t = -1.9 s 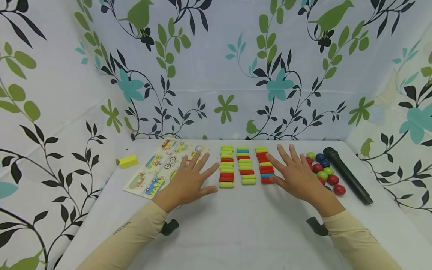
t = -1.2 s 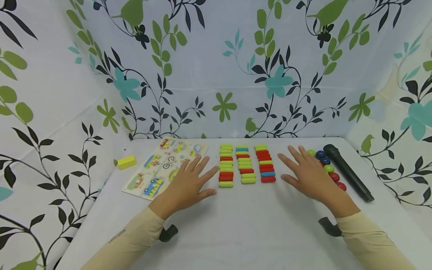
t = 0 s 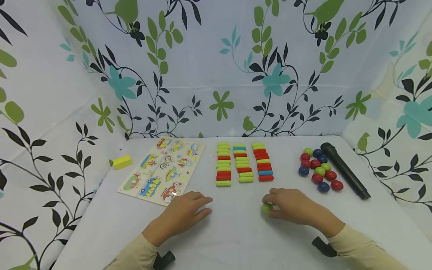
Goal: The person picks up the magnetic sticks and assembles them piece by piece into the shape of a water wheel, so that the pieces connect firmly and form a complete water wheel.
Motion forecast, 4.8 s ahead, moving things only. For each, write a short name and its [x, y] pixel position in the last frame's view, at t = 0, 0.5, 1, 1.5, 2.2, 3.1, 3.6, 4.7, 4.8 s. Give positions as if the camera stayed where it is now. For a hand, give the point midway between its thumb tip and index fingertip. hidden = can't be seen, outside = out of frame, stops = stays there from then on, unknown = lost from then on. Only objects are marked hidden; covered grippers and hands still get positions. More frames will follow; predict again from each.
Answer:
green magnetic ball: [267, 208] [248, 216] [247, 216] [247, 215] [248, 215] [249, 220] stops
lime green magnetic stick: [223, 183] [223, 183] [224, 183] [229, 203] [238, 213] stops
lime green magnetic stick: [246, 180] [246, 180] [246, 180] [246, 180] [246, 180] [244, 180] [247, 191] [244, 206] [244, 206]
left hand: [208, 205] [213, 197] [217, 188] [221, 200] [229, 212] stops
right hand: [264, 210] [244, 218] [244, 219] [244, 218] [244, 218] [242, 183] [245, 194] [247, 192] [254, 183]

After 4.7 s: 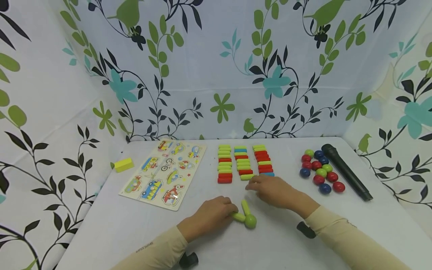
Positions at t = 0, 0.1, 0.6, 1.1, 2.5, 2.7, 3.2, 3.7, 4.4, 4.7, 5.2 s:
lime green magnetic stick: [239, 218] [238, 218] [238, 223] [238, 222] [239, 227] [239, 227] [237, 228] [238, 229] [244, 230] stops
lime green magnetic stick: [246, 208] [246, 208] [241, 210] [242, 210] [240, 213] stops
red magnetic stick: hidden hidden [266, 182] [265, 190] [252, 206] [252, 206] [252, 206] [250, 207] [244, 203] stops
light blue magnetic stick: [267, 175] [267, 175] [267, 175] [267, 175] [267, 175] [267, 175] [267, 175] [266, 176] [264, 189] [259, 202] [256, 206]
left hand: [231, 215] [231, 216] [232, 224] [232, 223] [234, 229] [234, 229] [233, 215] [233, 212] [229, 215] stops
right hand: [248, 194] [255, 184] [264, 184] [262, 193] [296, 174] [297, 175] [288, 173] [263, 179] [261, 191] [255, 203] [252, 207]

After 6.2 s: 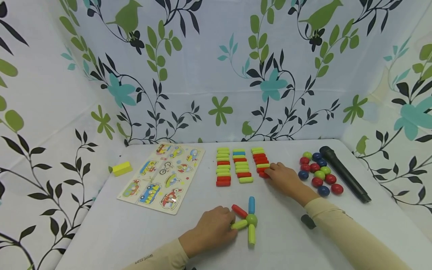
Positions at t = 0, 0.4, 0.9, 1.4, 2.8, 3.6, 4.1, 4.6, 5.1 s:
red magnetic stick: [264, 175] [264, 180] [264, 207] stops
red magnetic stick: [261, 170] [261, 170] [261, 170] [261, 170] [264, 173] [267, 221] [263, 219] [265, 222] [265, 222]
right hand: [263, 178] [262, 184] [259, 210] [257, 209] [262, 176] [265, 223] [262, 222] [295, 173] [297, 173]

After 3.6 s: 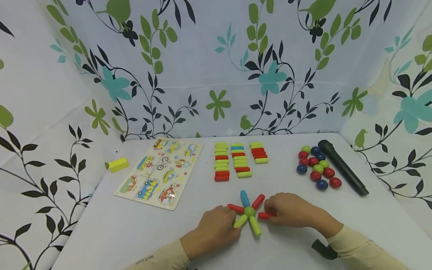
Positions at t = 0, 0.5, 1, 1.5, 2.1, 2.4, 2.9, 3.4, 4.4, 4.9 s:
lime green magnetic stick: [240, 221] [241, 221] [239, 220] [238, 219] [238, 219] [238, 219] [239, 219] [240, 221] [244, 227] [246, 229]
dark blue magnetic ball: [302, 169] [302, 169] [301, 169] [301, 169] [296, 170] [282, 174] [268, 192] [267, 193] [262, 192] [255, 190]
left hand: [233, 228] [233, 228] [232, 226] [231, 224] [231, 224] [231, 224] [231, 224] [233, 226] [233, 214] [232, 219]
right hand: [264, 218] [261, 217] [294, 168] [296, 168] [290, 170] [277, 175] [263, 193] [262, 194] [258, 193] [267, 173]

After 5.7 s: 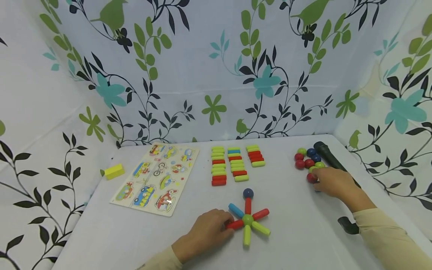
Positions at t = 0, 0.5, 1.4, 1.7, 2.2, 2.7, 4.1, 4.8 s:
dark blue magnetic ball: [305, 190] [297, 193] [269, 203] stops
lime green magnetic stick: [258, 164] [258, 164] [258, 164] [258, 164] [256, 164] [259, 172] [256, 200] [256, 201]
right hand: [309, 185] [291, 194] [264, 202] [263, 177] [254, 166] [257, 175] [249, 194] [274, 169]

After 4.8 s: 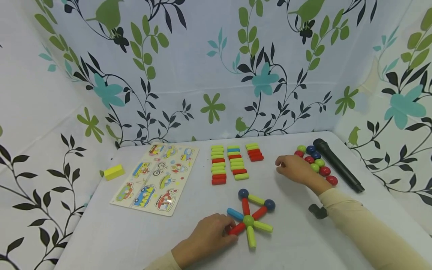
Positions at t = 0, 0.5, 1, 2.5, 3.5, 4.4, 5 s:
lime green magnetic stick: [263, 227] [264, 226] [264, 223] [264, 220] [261, 216] stops
lime green magnetic stick: [251, 237] [251, 237] [256, 237] [257, 235] stops
red magnetic stick: [237, 229] [237, 231] [240, 235] [240, 234] [244, 237] stops
light blue magnetic stick: [235, 214] [238, 216] [236, 223] [237, 223] [238, 225] [236, 227] [235, 228]
red magnetic stick: [246, 207] [246, 207] [242, 209] [240, 207] [236, 208] stops
red magnetic stick: [259, 213] [259, 213] [256, 211] [255, 208] [251, 207] stops
dark blue magnetic ball: [243, 194] [243, 195] [235, 197] [234, 196] [228, 200] stops
dark blue magnetic ball: [269, 205] [270, 205] [262, 199] [261, 198] [253, 195] stops
lime green magnetic stick: [256, 200] [256, 199] [250, 198] [248, 197] [241, 197] stops
red magnetic ball: [306, 172] [306, 173] [300, 176] [278, 219] [274, 212] stops
red magnetic stick: [257, 158] [257, 158] [257, 158] [257, 158] [257, 158] [254, 158] [263, 181]
left hand: [234, 233] [230, 216] [231, 225] [238, 221] [241, 223] [238, 226] [234, 230]
right hand: [273, 168] [299, 172] [293, 177] [270, 221] [266, 212] [253, 160] [257, 182]

